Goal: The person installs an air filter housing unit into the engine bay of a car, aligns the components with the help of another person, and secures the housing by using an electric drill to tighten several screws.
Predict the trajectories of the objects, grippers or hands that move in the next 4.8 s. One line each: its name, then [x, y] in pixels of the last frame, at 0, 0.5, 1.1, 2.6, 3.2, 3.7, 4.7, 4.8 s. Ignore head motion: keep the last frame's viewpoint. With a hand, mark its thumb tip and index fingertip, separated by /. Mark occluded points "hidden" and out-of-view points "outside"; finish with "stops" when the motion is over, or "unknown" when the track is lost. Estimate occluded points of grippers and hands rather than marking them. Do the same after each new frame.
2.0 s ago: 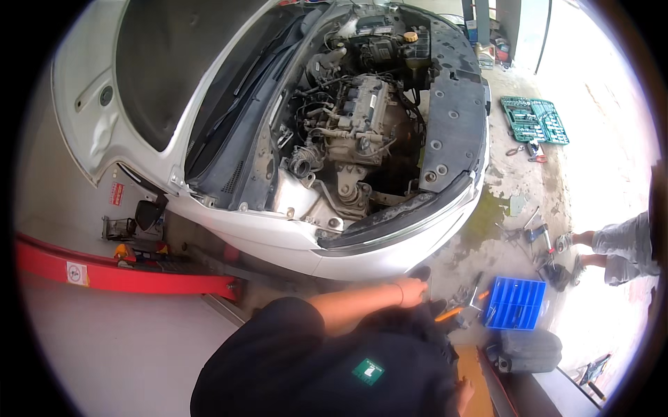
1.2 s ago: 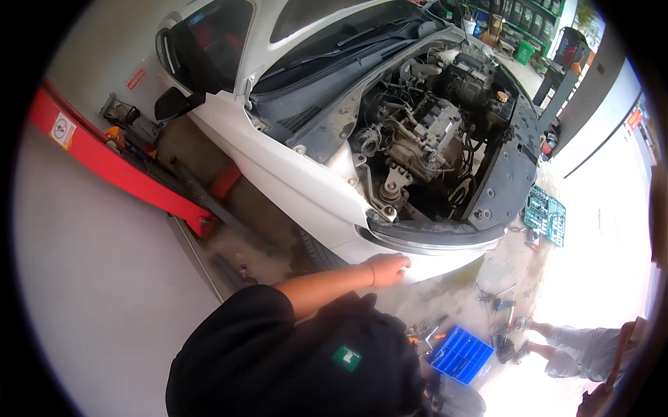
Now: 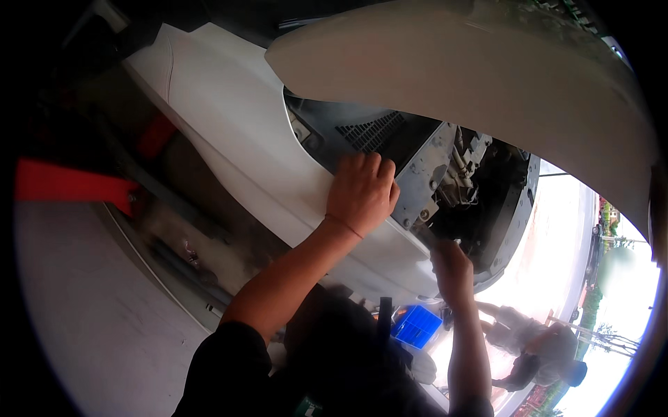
left hand: [387, 178]/[384, 175] [385, 162]/[384, 157] [359, 151]/[356, 136] [334, 131]/[328, 118] [461, 291]/[471, 283] [429, 299]/[430, 292] [457, 319]/[460, 310] [474, 321]/[478, 310]
right hand: [436, 254]/[437, 247] [452, 261]/[453, 258] [499, 277]/[495, 275] [492, 357]/[490, 357] [489, 362]/[487, 360] [481, 362]/[478, 359] [526, 330]/[524, 325] [526, 332]/[524, 328]

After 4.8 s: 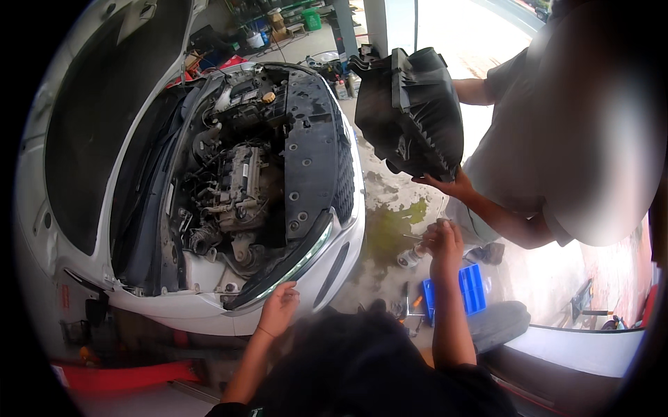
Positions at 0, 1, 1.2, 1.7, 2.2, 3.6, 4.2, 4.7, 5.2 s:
black plastic air filter housing: [409, 113] [409, 113] [409, 113] [203, 237] [207, 246] [215, 244] [215, 249] [218, 250] [212, 252]
left hand: [296, 299]/[294, 286] [280, 300]/[277, 286] [225, 285]/[220, 275] [180, 259]/[182, 260] [188, 260]/[189, 257] [190, 257]/[198, 260] [193, 257]/[194, 260] [201, 258]/[201, 259] [204, 261]/[201, 263]
right hand: [445, 222]/[437, 222] [353, 246]/[350, 248] [318, 259]/[317, 260] [273, 290]/[278, 289] [272, 286]/[276, 285] [245, 294]/[251, 291] [249, 298]/[253, 293] [251, 303]/[256, 298] [256, 303]/[261, 300]

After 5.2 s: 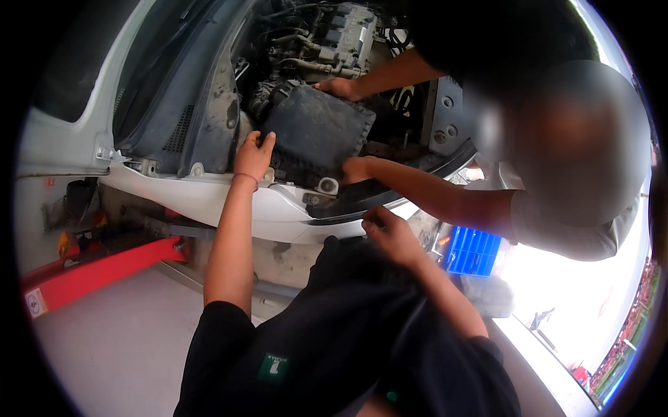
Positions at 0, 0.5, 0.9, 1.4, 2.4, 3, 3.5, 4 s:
black plastic air filter housing: [318, 130] [316, 131] [314, 136] [301, 138] [310, 150] [324, 147] [314, 146] [309, 141]
left hand: [272, 134]/[259, 133] [271, 138]/[254, 134] [272, 137]/[258, 133] [269, 125]/[270, 133] [268, 124]/[269, 132] [272, 135]/[275, 144] [269, 123]/[271, 132] [271, 117]/[276, 128]
right hand: [368, 225]/[369, 218] [363, 223]/[363, 217] [353, 219]/[354, 213] [343, 184]/[344, 177] [358, 152]/[370, 141] [378, 146]/[383, 134] [368, 144]/[372, 131] [286, 119]/[277, 115]

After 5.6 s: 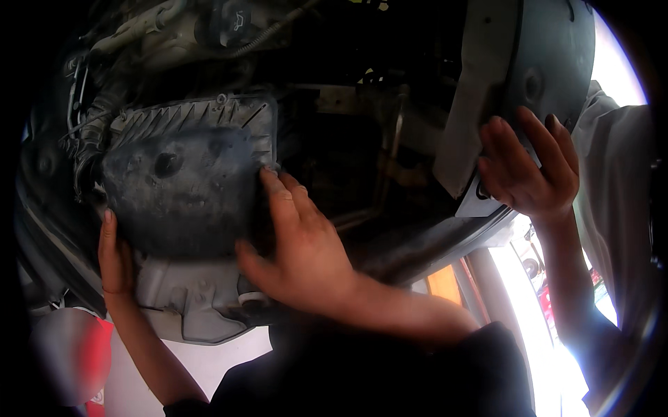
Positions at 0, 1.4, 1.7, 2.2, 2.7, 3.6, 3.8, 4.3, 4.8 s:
black plastic air filter housing: [186, 182] [190, 182] [187, 174] [190, 170] [190, 174] [191, 170] [193, 170] [188, 165] [155, 186]
left hand: [106, 213]/[122, 202] [112, 215]/[123, 200] [107, 219]/[117, 199] [118, 213]/[124, 192] [125, 218]/[131, 198] [135, 222]/[139, 193] [136, 222]/[140, 193] [136, 213]/[145, 185] [163, 239]/[128, 214]
right hand: [249, 243]/[275, 166] [250, 208]/[291, 148] [253, 205]/[288, 145] [249, 195]/[289, 133] [248, 213]/[294, 140] [261, 213]/[298, 142] [264, 212]/[299, 141] [268, 203]/[299, 133] [207, 78]/[191, 124]

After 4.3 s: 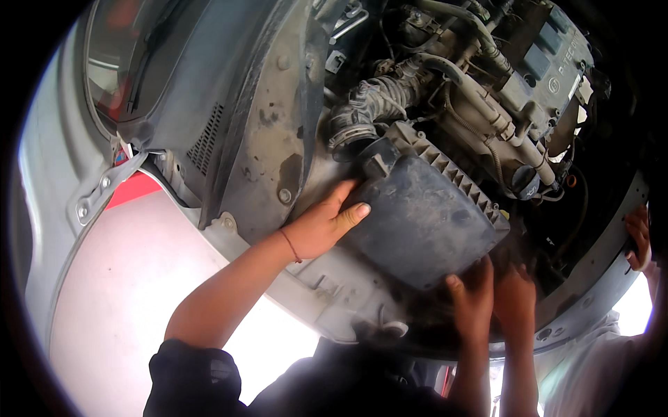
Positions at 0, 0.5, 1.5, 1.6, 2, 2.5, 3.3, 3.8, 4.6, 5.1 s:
black plastic air filter housing: [423, 214] [409, 212] [426, 208] [422, 209] [420, 214] [418, 223] [416, 231] [424, 233] [417, 237] [410, 243]
left hand: [369, 208]/[363, 182] [383, 249]/[355, 198] [364, 261]/[361, 201] [363, 262]/[358, 203] [357, 259]/[349, 207] [348, 271]/[321, 213] [364, 279]/[349, 224] [377, 277]/[353, 217] [357, 272]/[337, 230] [350, 269]/[328, 228]
right hand: [449, 278]/[483, 249] [518, 221]/[459, 202] [509, 231]/[447, 220] [506, 230]/[440, 226] [496, 247]/[426, 234] [481, 268]/[418, 247] [480, 278]/[419, 271] [484, 290]/[422, 289] [492, 252]/[418, 265] [493, 246]/[422, 262]

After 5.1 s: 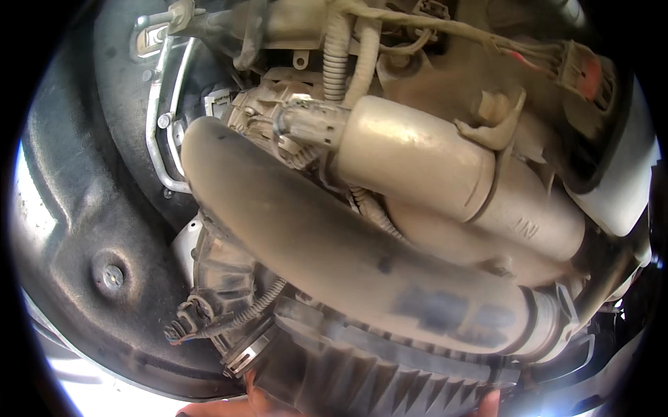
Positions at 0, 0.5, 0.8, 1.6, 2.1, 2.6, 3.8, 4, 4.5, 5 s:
black plastic air filter housing: [381, 375] [390, 340] [385, 349] [369, 357] [381, 335] [370, 310] [394, 338] [404, 340] [386, 339] [393, 359]
ribbed rubber air intake hose: [228, 273] [228, 273] [228, 273] [223, 234] [223, 259] [250, 167] [232, 258] stops
left hand: [317, 405]/[282, 373] [329, 394]/[291, 366] [330, 392]/[294, 353] [240, 339]/[265, 273] [269, 317]/[269, 267] [209, 208]/[251, 186] [279, 319]/[288, 285] [310, 343]/[292, 292] [304, 336]/[280, 286] [290, 375]/[234, 321]
right hand: [505, 361]/[392, 402] [498, 351]/[404, 371] [513, 353]/[405, 374] [515, 354]/[443, 336] [479, 350]/[455, 302] [442, 362]/[472, 333] [449, 362]/[489, 328] [443, 369]/[500, 324] [437, 371]/[494, 330] [481, 415]/[492, 410]

